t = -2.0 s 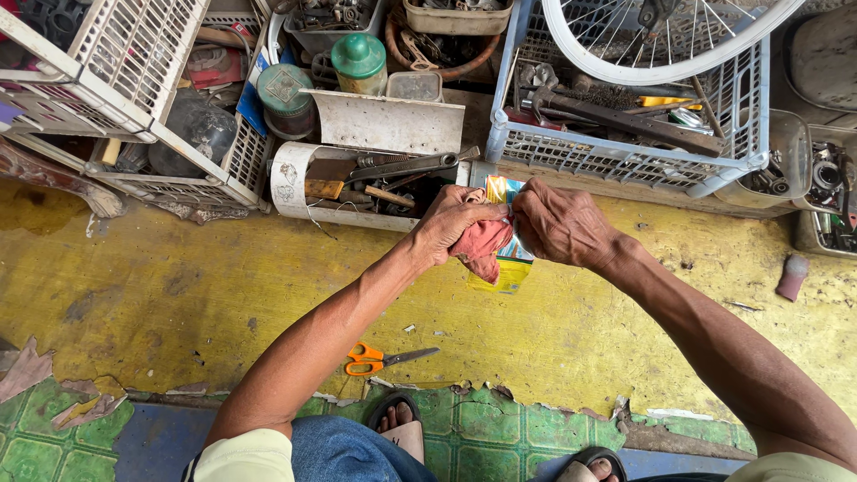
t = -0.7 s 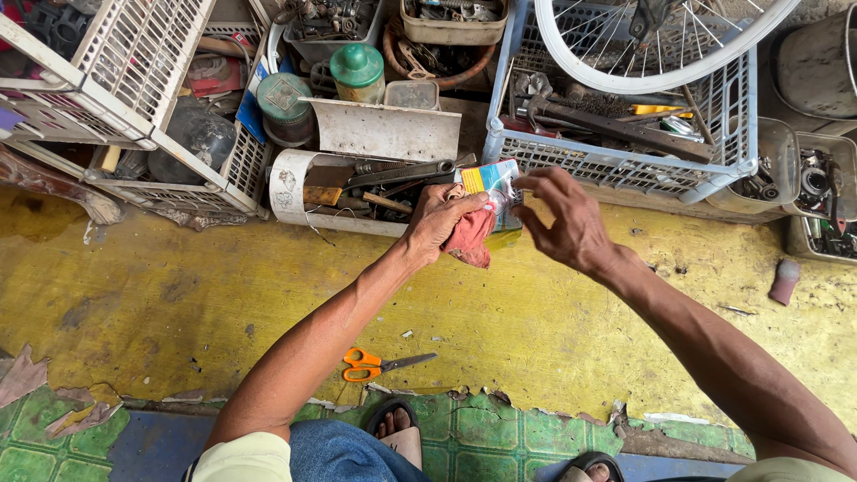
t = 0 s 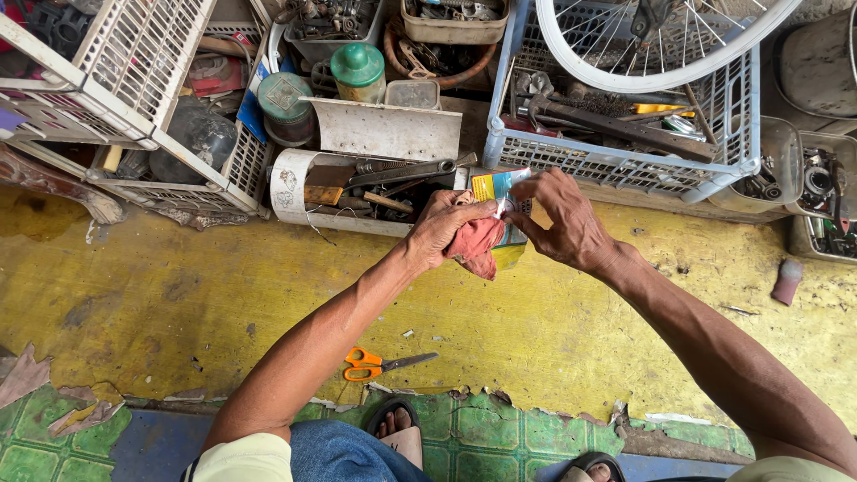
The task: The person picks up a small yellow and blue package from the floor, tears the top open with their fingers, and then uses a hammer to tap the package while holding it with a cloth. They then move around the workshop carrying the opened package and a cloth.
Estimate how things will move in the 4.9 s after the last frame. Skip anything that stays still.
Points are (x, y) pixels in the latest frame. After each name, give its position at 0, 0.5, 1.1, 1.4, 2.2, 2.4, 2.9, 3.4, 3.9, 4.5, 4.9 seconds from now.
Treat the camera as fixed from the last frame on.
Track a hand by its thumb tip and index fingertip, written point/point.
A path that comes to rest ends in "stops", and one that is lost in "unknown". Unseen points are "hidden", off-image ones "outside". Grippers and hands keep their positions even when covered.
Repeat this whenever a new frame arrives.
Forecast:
yellow and blue package: (503, 214) (505, 216) (508, 219) (507, 223) (505, 217) (507, 223) (506, 227) (506, 236) (506, 232) (504, 238) (506, 227)
right hand: (507, 219)/(510, 201) (507, 225)/(513, 209) (513, 220)/(517, 201) (510, 222)/(515, 210) (512, 221)/(516, 204) (513, 221)/(514, 210) (518, 216)/(516, 206) (522, 226)/(528, 219) (527, 215)/(520, 206) (521, 228)/(525, 221) (531, 229)/(537, 224)

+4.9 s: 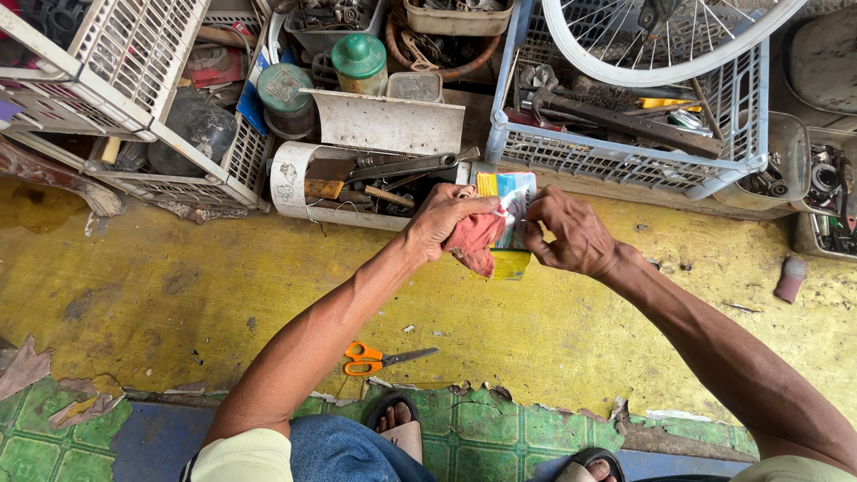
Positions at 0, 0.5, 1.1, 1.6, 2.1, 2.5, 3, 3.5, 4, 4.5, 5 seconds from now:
yellow and blue package: (509, 224) (489, 181) (490, 183) (513, 192) (512, 193) (513, 194) (509, 202) (497, 201) (498, 195) (491, 203) (504, 210)
red cloth: (475, 240) (461, 229) (464, 228) (487, 242) (488, 243) (488, 243) (482, 242) (472, 235) (478, 240) (460, 225) (464, 233)
left hand: (494, 203)/(494, 210) (477, 193)/(482, 187) (479, 192)/(479, 191) (509, 209)/(490, 222) (507, 212)/(501, 211) (509, 212)/(499, 217) (502, 211)/(499, 214) (487, 200)/(488, 198) (491, 205)/(480, 214) (470, 189)/(472, 190) (481, 201)/(475, 210)
right hand: (534, 226)/(540, 221) (548, 181)/(560, 185) (528, 193)/(540, 182) (515, 207)/(513, 204) (514, 207)/(510, 202) (514, 209)/(510, 200) (526, 212)/(515, 206) (541, 191)/(540, 179) (534, 199)/(527, 185) (574, 165)/(570, 158) (507, 213)/(513, 217)

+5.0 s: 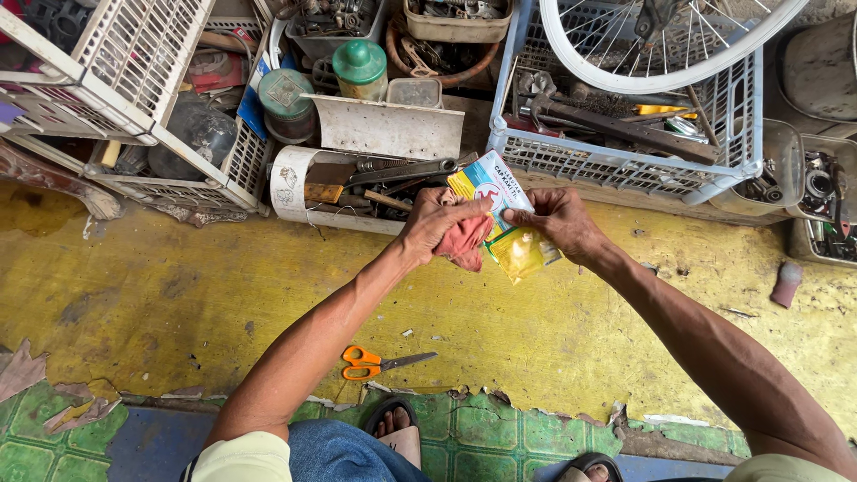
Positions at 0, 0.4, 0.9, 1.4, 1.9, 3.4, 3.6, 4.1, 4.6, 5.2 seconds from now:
yellow and blue package: (505, 216) (506, 220) (501, 220) (518, 240) (512, 217) (510, 207) (508, 206) (513, 206) (509, 204) (536, 196)
left hand: (482, 206)/(476, 215) (483, 202)/(460, 223) (484, 208)/(463, 224) (484, 201)/(472, 221) (471, 189)/(466, 205) (484, 213)/(482, 218) (479, 210)/(476, 215) (464, 196)/(466, 211) (473, 199)/(470, 206) (480, 224)/(460, 230)
right hand: (508, 218)/(513, 222) (506, 219)/(509, 224) (510, 207)/(507, 204) (520, 197)/(515, 197) (512, 225)/(511, 224) (508, 210)/(508, 212) (507, 209)/(508, 213) (509, 209)/(510, 212) (510, 208)/(512, 209) (534, 200)/(533, 200)

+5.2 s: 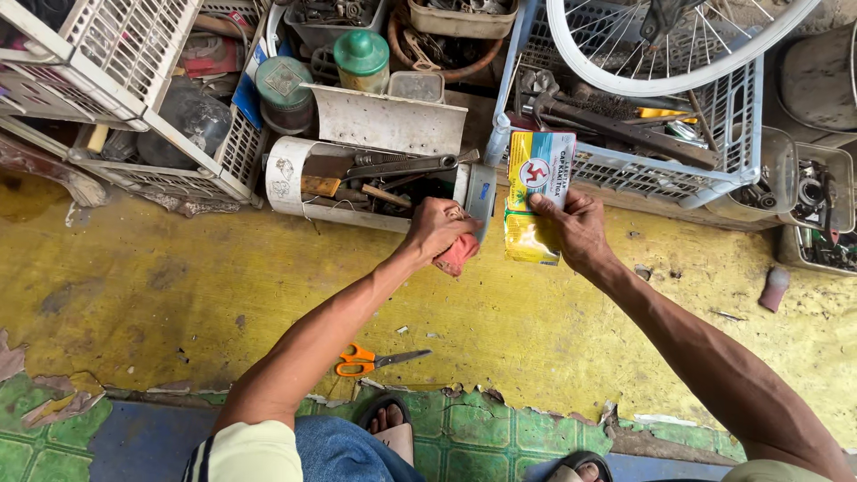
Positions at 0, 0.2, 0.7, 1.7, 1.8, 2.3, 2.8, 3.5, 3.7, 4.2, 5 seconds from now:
yellow and blue package: (537, 197) (530, 197) (521, 193) (497, 233) (486, 231) (483, 242) (480, 226) (441, 203) (439, 203) (443, 206) (451, 207)
red cloth: (457, 250) (461, 252) (476, 256) (443, 256) (438, 258) (438, 264) (439, 258) (412, 239) (408, 240) (413, 243) (426, 245)
orange-handled scissors: (375, 361) (375, 361) (375, 361) (375, 361) (375, 361) (375, 361) (375, 361) (375, 361) (375, 361) (427, 324) (509, 297)
left hand: (480, 223)/(460, 229) (490, 214)/(485, 218) (503, 223)/(474, 234) (474, 233)/(455, 238) (474, 239)/(446, 238) (482, 242)/(451, 250) (479, 225)/(472, 234) (444, 198)/(447, 197) (439, 201)/(445, 198) (443, 205)/(450, 202) (454, 204)/(458, 205)
right hand: (535, 201)/(534, 201) (529, 201)/(526, 201) (518, 202)/(521, 193) (523, 235)/(517, 208) (527, 231)/(524, 213) (511, 224)/(517, 226) (503, 217)/(511, 224) (423, 349)/(420, 328) (417, 355)/(413, 346) (467, 301)/(450, 290) (488, 309)/(508, 309)

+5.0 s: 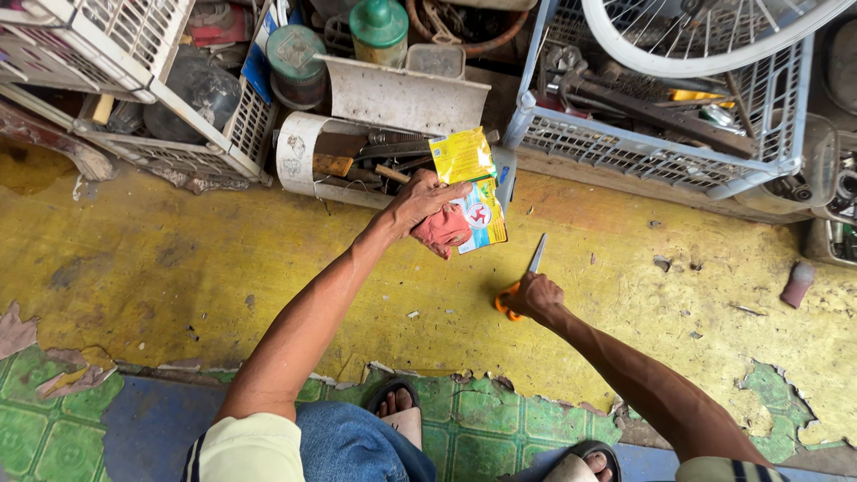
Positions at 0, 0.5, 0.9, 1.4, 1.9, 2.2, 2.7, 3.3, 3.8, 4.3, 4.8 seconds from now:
yellow and blue package: (470, 190) (471, 185) (494, 200) (492, 203) (489, 202) (476, 209) (476, 214) (472, 221) (400, 277) (392, 273) (393, 273)
red cloth: (442, 229) (441, 224) (463, 239) (461, 237) (463, 236) (453, 239) (451, 240) (443, 247) (387, 304) (385, 296) (385, 297)
orange-handled scissors: (524, 284) (549, 271) stops
dark metal hammer: (653, 114) (653, 114) (653, 114) (653, 114) (653, 114) (653, 114) (632, 109) (634, 111) (485, 275) (444, 273) (437, 269)
left hand: (473, 187)/(477, 188) (474, 182)/(479, 180) (496, 195)/(502, 194) (497, 196)/(501, 197) (492, 196)/(498, 196) (482, 205)/(475, 207) (481, 203)/(477, 209) (474, 211)/(463, 221) (404, 261)/(402, 271) (392, 252)/(394, 255) (391, 253)/(392, 257)
right hand: (501, 296)/(521, 296) (534, 275)/(556, 283) (517, 191)/(520, 197) (520, 194)/(520, 195) (622, 92)/(622, 95) (625, 117)/(648, 93) (618, 124)/(636, 124) (638, 154)/(634, 158) (500, 290)/(506, 297) (458, 289)/(468, 288) (454, 286)/(467, 289)

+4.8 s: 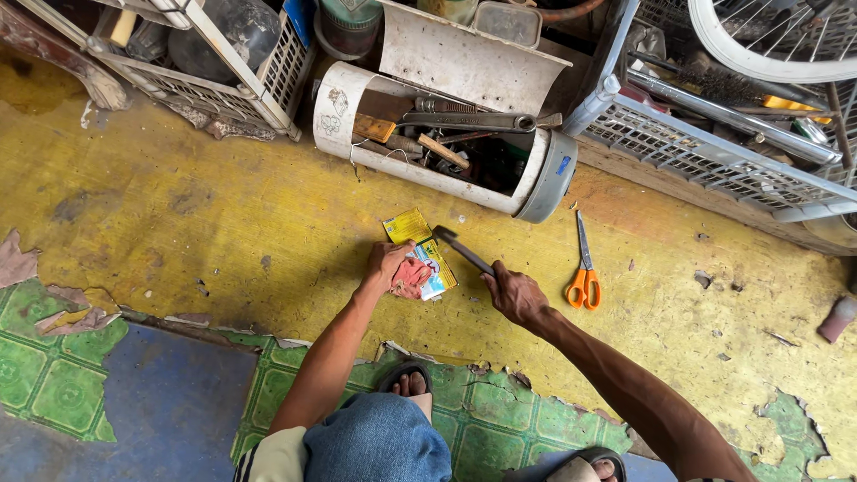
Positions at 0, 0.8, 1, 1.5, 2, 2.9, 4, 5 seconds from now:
red cloth: (410, 277) (403, 282) (404, 283) (405, 283) (407, 282) (420, 280) (399, 290) (397, 290)
dark metal hammer: (473, 257) (473, 246) (475, 240) (471, 240) (468, 252) (474, 268) (499, 290) (462, 292)
left hand: (422, 232)/(421, 236) (431, 247)/(425, 251) (433, 247)/(425, 251) (430, 248)/(424, 250) (427, 242)/(422, 249) (417, 227)/(416, 255) (414, 246)/(402, 257) (419, 250)/(414, 248)
right hand: (483, 275)/(495, 279) (485, 264)/(495, 269) (486, 258)/(495, 265) (480, 256)/(490, 263) (480, 266)/(492, 273) (488, 280)/(501, 285) (508, 302)/(521, 301) (479, 303)/(493, 304)

